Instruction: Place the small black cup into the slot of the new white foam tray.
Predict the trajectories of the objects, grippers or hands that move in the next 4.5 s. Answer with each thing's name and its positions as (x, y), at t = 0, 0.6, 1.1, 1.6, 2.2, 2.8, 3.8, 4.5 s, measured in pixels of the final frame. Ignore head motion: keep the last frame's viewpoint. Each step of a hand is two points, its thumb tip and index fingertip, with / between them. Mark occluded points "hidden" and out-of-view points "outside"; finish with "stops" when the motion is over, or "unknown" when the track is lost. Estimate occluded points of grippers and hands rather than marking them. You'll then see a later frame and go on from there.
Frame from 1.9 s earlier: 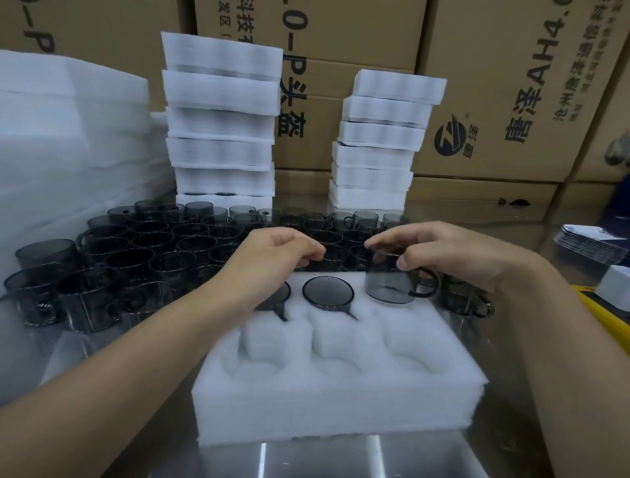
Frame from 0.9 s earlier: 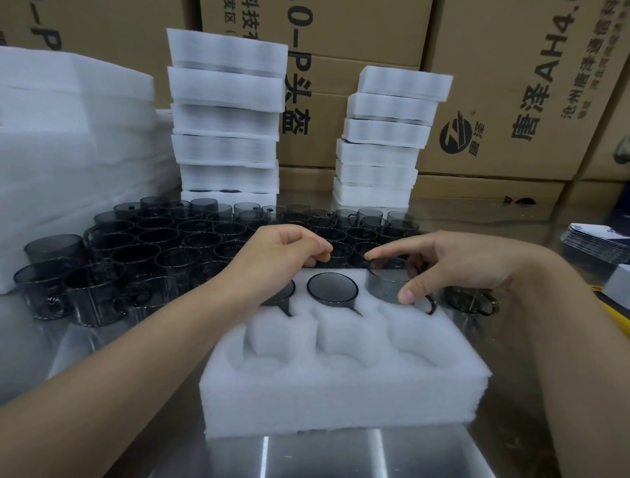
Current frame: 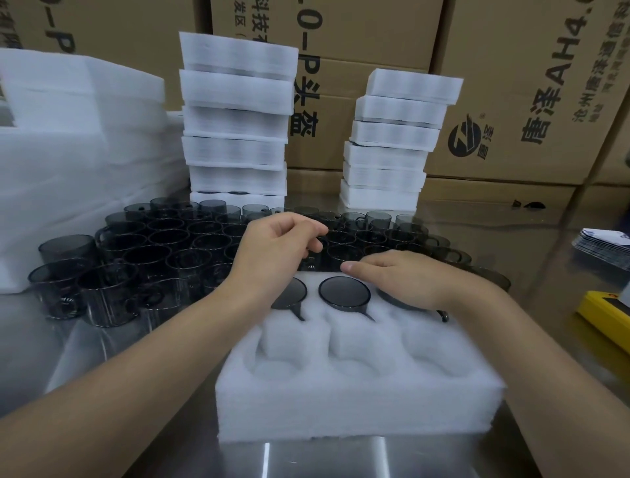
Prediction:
white foam tray with six slots: (356, 355) (356, 355) (360, 353) (362, 355) (363, 354) (358, 328) (352, 329) (352, 329)
small black glass cup: (404, 299) hidden hidden hidden hidden (400, 282) (392, 280) (392, 280)
small black glass cup: hidden (279, 261) (279, 261) (283, 259) (299, 209) (316, 202) (326, 207) (338, 238)
left hand: (312, 225)/(330, 230) (283, 196)/(295, 200) (264, 260)/(283, 255) (277, 269)/(286, 266) (287, 212)/(296, 207) (301, 210)/(310, 209) (308, 222)/(318, 217) (338, 269)/(336, 201)
right hand: (339, 259)/(344, 281) (335, 272)/(363, 297) (343, 260)/(357, 296) (347, 268)/(365, 299) (355, 289)/(354, 287) (344, 273)/(341, 271) (354, 166)/(343, 194) (350, 222)/(332, 213)

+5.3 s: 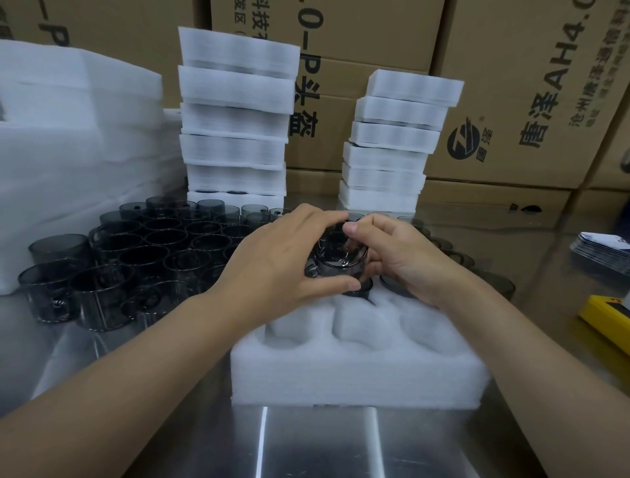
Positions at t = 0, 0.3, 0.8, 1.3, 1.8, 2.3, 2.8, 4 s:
small black glass cup: (340, 252) (322, 256) (284, 303) (282, 324) stops
small black glass cup: (223, 303) (223, 303) (223, 303) (223, 303) (223, 303) (223, 303) (220, 289) (323, 239)
left hand: (360, 286)/(350, 214) (331, 274)/(346, 206) (256, 319)/(333, 278) (274, 337)/(334, 294) (273, 338)/(310, 308) (239, 305)/(244, 293) (248, 283)/(238, 280) (336, 257)/(332, 251)
right hand: (345, 229)/(345, 239) (354, 198)/(337, 237) (367, 195)/(337, 243) (360, 200)/(336, 243) (379, 193)/(369, 222) (374, 199)/(362, 234) (365, 203)/(357, 243) (337, 235)/(337, 236)

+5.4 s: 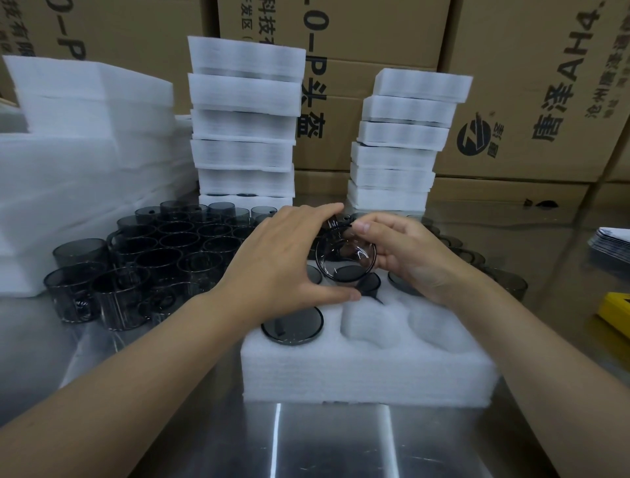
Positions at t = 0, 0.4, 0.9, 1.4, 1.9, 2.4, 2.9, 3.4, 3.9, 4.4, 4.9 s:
small black glass cup: (345, 253) (344, 254) (378, 276) (371, 307) (369, 309) (368, 313) (368, 315) (369, 320) stops
left hand: (364, 298)/(346, 206) (365, 301)/(349, 206) (360, 266)/(359, 218) (323, 240)/(340, 226) (326, 240)/(340, 231) (358, 275)/(355, 247) (361, 289)/(358, 268) (365, 300)/(365, 277) (363, 324)/(364, 277) (328, 273)/(320, 261) (213, 323)/(183, 317)
right hand: (351, 228)/(341, 238) (347, 232)/(339, 240) (376, 248)/(376, 265) (357, 273)/(368, 281) (350, 283)/(357, 288) (366, 274)/(365, 273) (389, 299)/(368, 284) (387, 312)/(368, 292) (386, 323)/(363, 301) stops

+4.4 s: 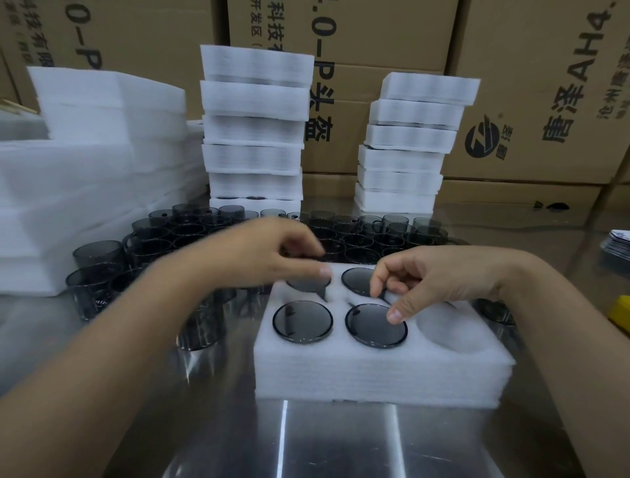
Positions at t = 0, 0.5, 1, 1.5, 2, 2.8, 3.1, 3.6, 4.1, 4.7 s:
white foam tray with six slots: (380, 335) (380, 335) (368, 335) (325, 336) stops
small black glass cup: (303, 322) (303, 322) (290, 323) (249, 325) (259, 334) stops
small black glass cup: (376, 325) (377, 325) (365, 327) (323, 327) stops
small black glass cup: (200, 323) (194, 322) (226, 277) (322, 227) (347, 243) (349, 246) (347, 245) (346, 250) (373, 266) (400, 313)
left hand: (338, 274)/(329, 263) (225, 322)/(197, 316) (235, 249)/(223, 249) (329, 222)/(318, 223) (346, 251)/(342, 247) (367, 278)/(344, 211) (365, 282)/(338, 196) (360, 282)/(340, 198) (388, 314)/(366, 214) (379, 323)/(359, 251)
right hand: (392, 324)/(373, 303) (390, 322)/(375, 302) (361, 317)/(363, 306) (307, 300)/(325, 297) (360, 223)/(356, 243) (354, 229)/(357, 224) (358, 244)/(351, 221) (342, 237)/(346, 226) (363, 248)/(369, 246) (378, 290)/(381, 291)

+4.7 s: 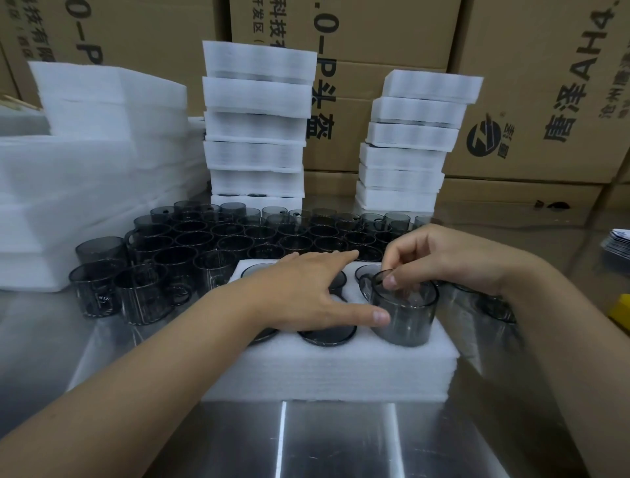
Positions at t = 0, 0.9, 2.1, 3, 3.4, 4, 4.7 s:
small black glass cup: (405, 309) (403, 316) (401, 323) stops
left hand: (384, 320)/(362, 248) (383, 305)/(371, 260) (383, 318)/(371, 259) (392, 331)/(386, 272) (392, 332)/(381, 270) (376, 305)/(368, 264) (377, 305)/(367, 260)
right hand: (382, 287)/(385, 288) (411, 295)/(444, 286) (406, 311)/(444, 288) (419, 326)/(440, 297) (415, 324)/(441, 298) (392, 308)/(434, 297) (411, 349)/(427, 309)

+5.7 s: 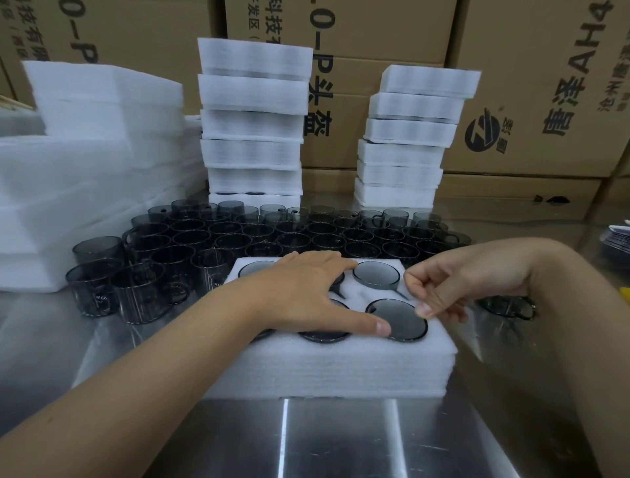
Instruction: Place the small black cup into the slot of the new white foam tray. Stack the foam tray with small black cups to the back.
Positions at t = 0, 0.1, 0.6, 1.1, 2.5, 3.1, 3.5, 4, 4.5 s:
white foam tray with six slots: (329, 328) (329, 328) (329, 328) (329, 328) (360, 175) (357, 200) stops
small black glass cup: (376, 275) (376, 275) (376, 275) (376, 275) (387, 157) (377, 187) stops
small black glass cup: (260, 331) (260, 331) (260, 331) (260, 331) (331, 177) (332, 197) (328, 192) stops
small black glass cup: (325, 326) (325, 326) (325, 326) (325, 326) (359, 179) (357, 197) stops
small black glass cup: (397, 320) (396, 321) (397, 318) (400, 325) (387, 179) (381, 196) (384, 193) (388, 187) (388, 187)
white foam tray: hidden hidden (35, 167) (35, 167) (35, 167) (35, 167) (35, 167) (35, 167) (49, 125)
left hand: (389, 329)/(379, 271) (390, 329)/(378, 271) (384, 308)/(368, 262) (285, 351)/(274, 329) (325, 189)/(324, 181) (317, 196)/(327, 200) (303, 195)/(316, 194) (132, 177)/(114, 148) (36, 184)/(42, 141)
right hand: (418, 321)/(430, 302) (413, 321)/(431, 301) (404, 315)/(429, 304) (389, 368)/(385, 333) (385, 192)/(392, 186) (396, 200)/(387, 206) (378, 172)/(364, 170) (380, 285)/(371, 278) (388, 287)/(382, 290)

